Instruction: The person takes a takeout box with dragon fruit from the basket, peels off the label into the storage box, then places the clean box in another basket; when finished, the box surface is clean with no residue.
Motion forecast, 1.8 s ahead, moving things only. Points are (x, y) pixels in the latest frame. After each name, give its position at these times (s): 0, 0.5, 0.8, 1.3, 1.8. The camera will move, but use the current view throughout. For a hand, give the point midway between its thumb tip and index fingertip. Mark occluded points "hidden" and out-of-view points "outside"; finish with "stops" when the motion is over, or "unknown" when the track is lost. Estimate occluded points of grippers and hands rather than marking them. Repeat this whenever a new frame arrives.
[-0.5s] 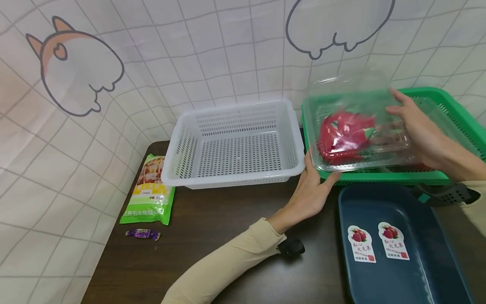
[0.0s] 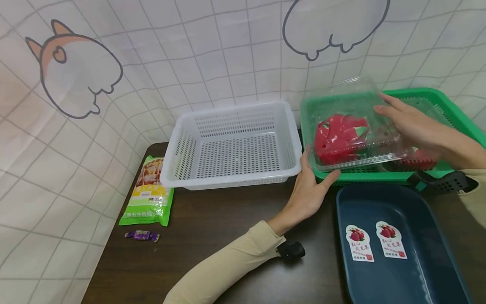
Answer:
right hand: (373, 100) (375, 112) (373, 118) (370, 120) unknown

